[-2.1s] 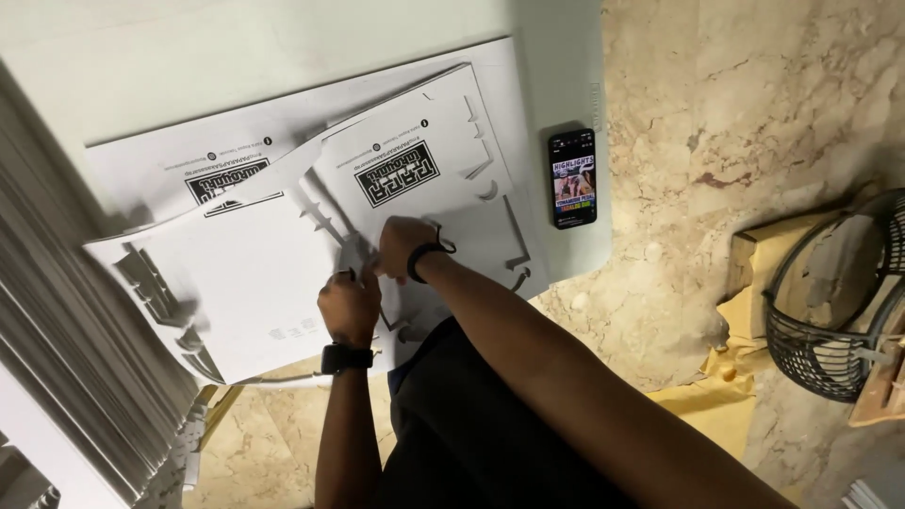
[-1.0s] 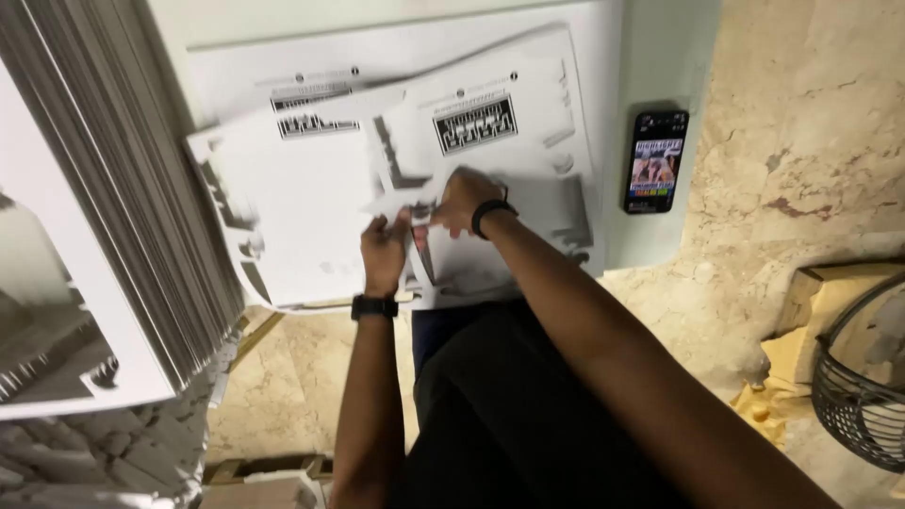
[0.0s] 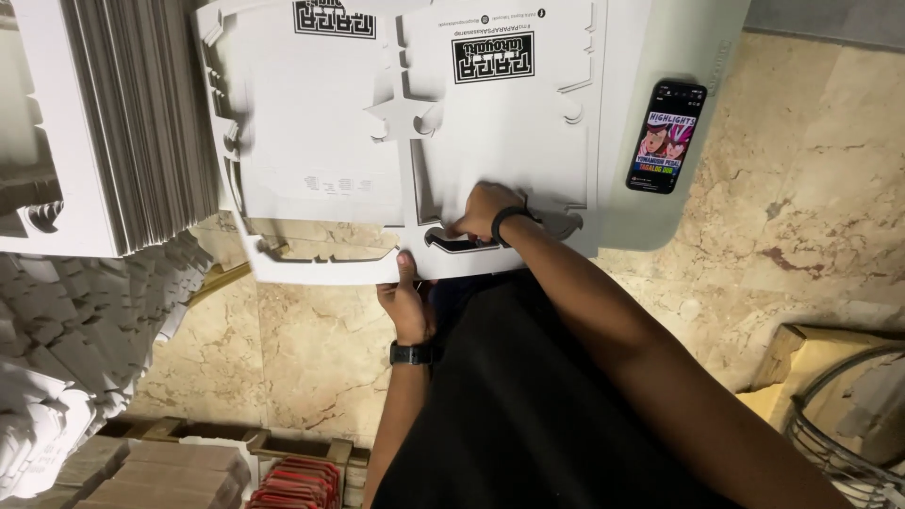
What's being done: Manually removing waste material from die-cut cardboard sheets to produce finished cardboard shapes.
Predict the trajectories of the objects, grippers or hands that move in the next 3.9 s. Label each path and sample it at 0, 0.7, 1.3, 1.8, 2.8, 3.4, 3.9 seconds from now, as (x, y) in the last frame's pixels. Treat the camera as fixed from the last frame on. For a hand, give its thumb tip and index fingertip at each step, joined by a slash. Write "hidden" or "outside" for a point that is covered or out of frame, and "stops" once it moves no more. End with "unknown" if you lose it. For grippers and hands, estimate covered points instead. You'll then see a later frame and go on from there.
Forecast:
left hand: (401, 245)/(404, 250) (396, 244)/(402, 247) (406, 248)/(412, 251) (550, 218)/(554, 167) (383, 196)/(383, 177) (266, 145)/(238, 113) (249, 175)/(237, 127)
right hand: (441, 232)/(470, 237) (566, 261)/(572, 203) (573, 262)/(577, 205) (580, 211)/(582, 221) (590, 216)/(598, 225) (588, 217)/(606, 206) (591, 214)/(606, 208)

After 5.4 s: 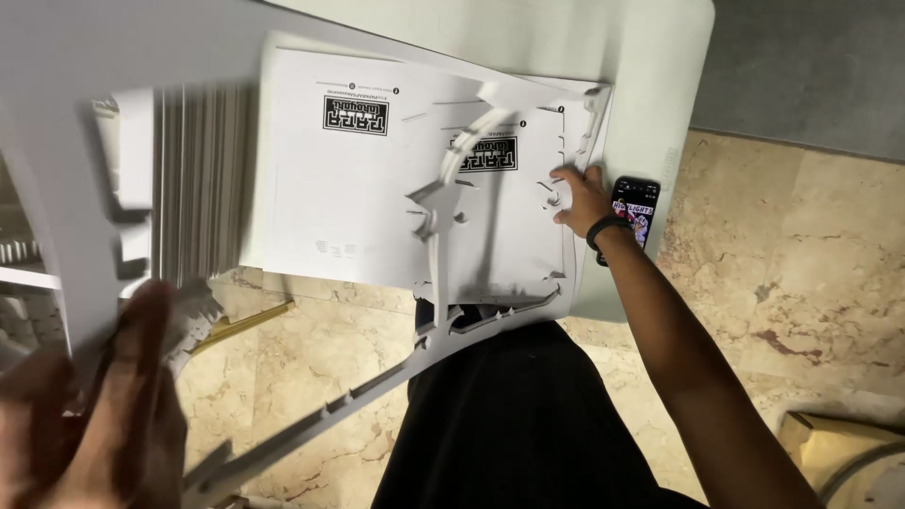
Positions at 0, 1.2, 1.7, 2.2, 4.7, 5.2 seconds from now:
white cardboard waste frame: (441, 209) (351, 255) (240, 362) (221, 372) (12, 82) (39, 71)
right hand: (556, 221)/(553, 179) (632, 335)/(673, 323) (503, 426)/(519, 393) (441, 454)/(452, 414) outside outside

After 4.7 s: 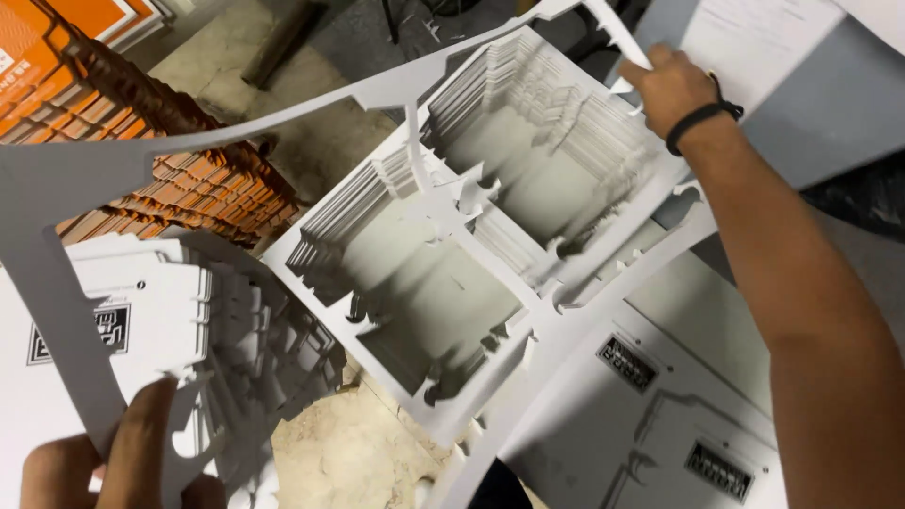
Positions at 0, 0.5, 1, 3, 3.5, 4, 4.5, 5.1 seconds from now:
white cardboard waste frame: (445, 209) (449, 218) (456, 187) (483, 194) (483, 202) (482, 201) (489, 196) (488, 192)
right hand: (654, 94)/(625, 71) (614, 75)/(570, 72) (603, 95)/(563, 72) (601, 102)/(573, 85) (604, 109)/(573, 86) (603, 107)/(573, 84) (605, 99)/(573, 81) (511, 245)/(523, 224)

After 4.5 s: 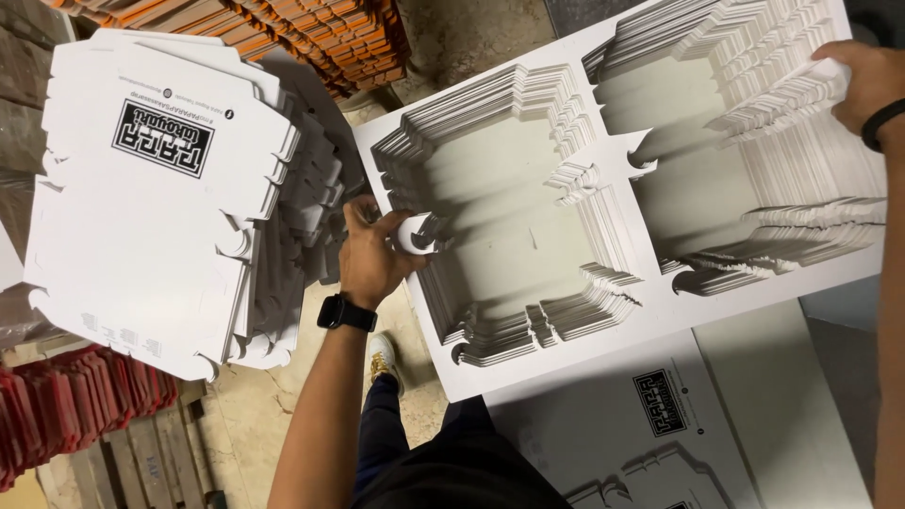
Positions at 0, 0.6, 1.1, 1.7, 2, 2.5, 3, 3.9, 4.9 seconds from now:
bunch of die-cut white box blanks: (643, 484) (643, 484) (643, 484) (643, 484) (643, 484) (604, 508) outside outside outside
left hand: (429, 260)/(411, 214) (433, 263)/(419, 231) (436, 240)/(437, 217) outside outside outside outside (542, 474)/(565, 459) outside
right hand: (839, 104)/(813, 60) (615, 235)/(641, 217) (621, 426)/(651, 426) outside outside outside outside outside outside

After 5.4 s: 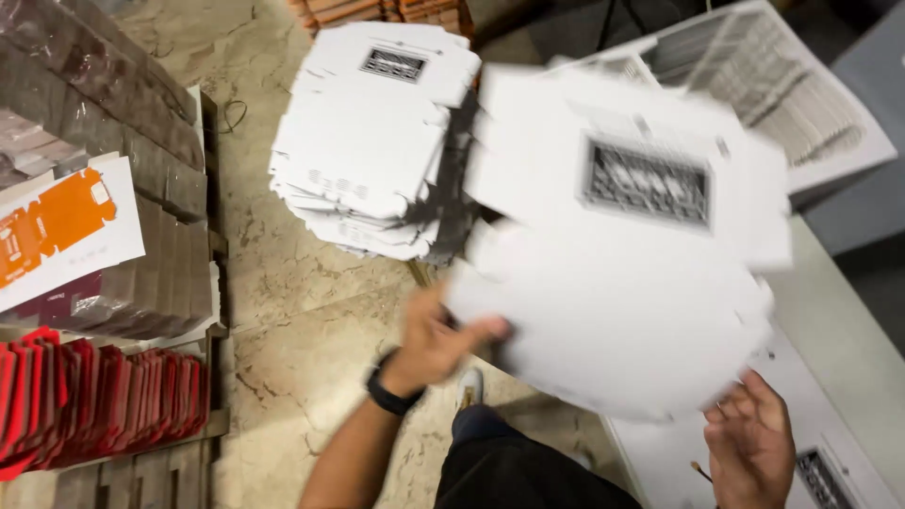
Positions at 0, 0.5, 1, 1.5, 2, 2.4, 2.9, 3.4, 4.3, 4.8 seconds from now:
bunch of die-cut white box blanks: (622, 247) (369, 117) (382, 90) hidden hidden hidden hidden hidden hidden hidden
stack of printed white cardboard sheets: (771, 452) (771, 452) (771, 452) (771, 452) (751, 422) (735, 426) (725, 417) (733, 408) (733, 411) (741, 407)
left hand: (500, 321)/(498, 278) (325, 131)/(276, 87) (431, 200)/(421, 182) (570, 419)/(577, 404) (672, 490)/(635, 478) (650, 466)/(616, 459) (643, 458)/(606, 445) (661, 466)/(617, 450) (659, 464)/(635, 469) (676, 471)/(660, 476)

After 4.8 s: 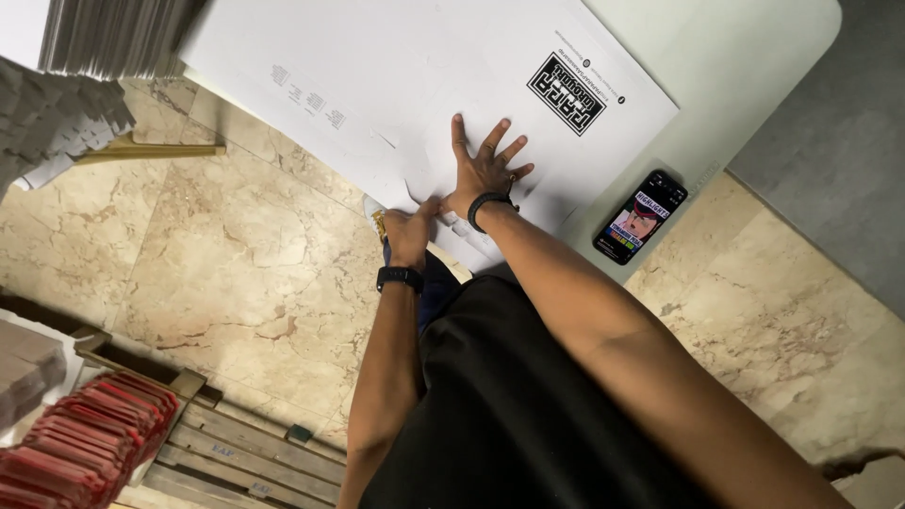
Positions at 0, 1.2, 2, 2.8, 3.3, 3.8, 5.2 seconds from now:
stack of printed white cardboard sheets: (431, 88) (463, 86) (477, 92) (476, 88) (476, 87) (479, 83) (459, 85)
left hand: (438, 197)/(436, 207) (513, 264)/(586, 216) (515, 266)/(578, 205) (510, 235)/(579, 204) (510, 223)/(575, 202) (502, 249)/(568, 198) (550, 231)/(604, 156)
right hand: (445, 199)/(459, 117) (523, 284)/(505, 274) (525, 286)/(499, 277) (523, 258)/(494, 277) (528, 260)/(507, 278) (540, 249)/(517, 276) (570, 217)/(573, 221)

